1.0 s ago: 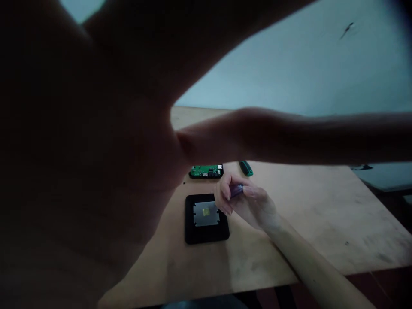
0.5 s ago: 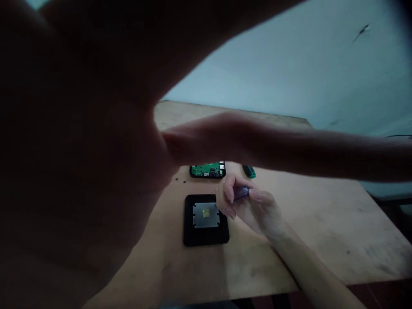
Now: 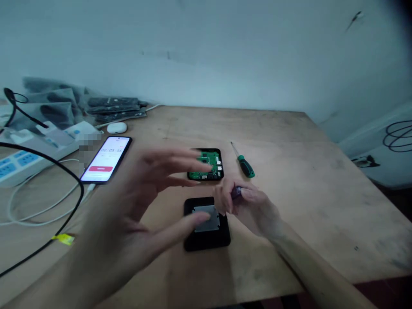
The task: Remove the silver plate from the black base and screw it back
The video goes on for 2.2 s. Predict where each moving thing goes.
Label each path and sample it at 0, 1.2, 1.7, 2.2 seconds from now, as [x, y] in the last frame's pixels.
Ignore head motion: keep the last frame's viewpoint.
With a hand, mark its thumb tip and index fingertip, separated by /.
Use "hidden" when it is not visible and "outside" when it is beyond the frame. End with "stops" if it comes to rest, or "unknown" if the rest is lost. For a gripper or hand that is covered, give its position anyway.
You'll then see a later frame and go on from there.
right hand: [239, 192]/[231, 209] [228, 174]/[225, 210] [229, 180]/[228, 212] [238, 184]/[232, 199]

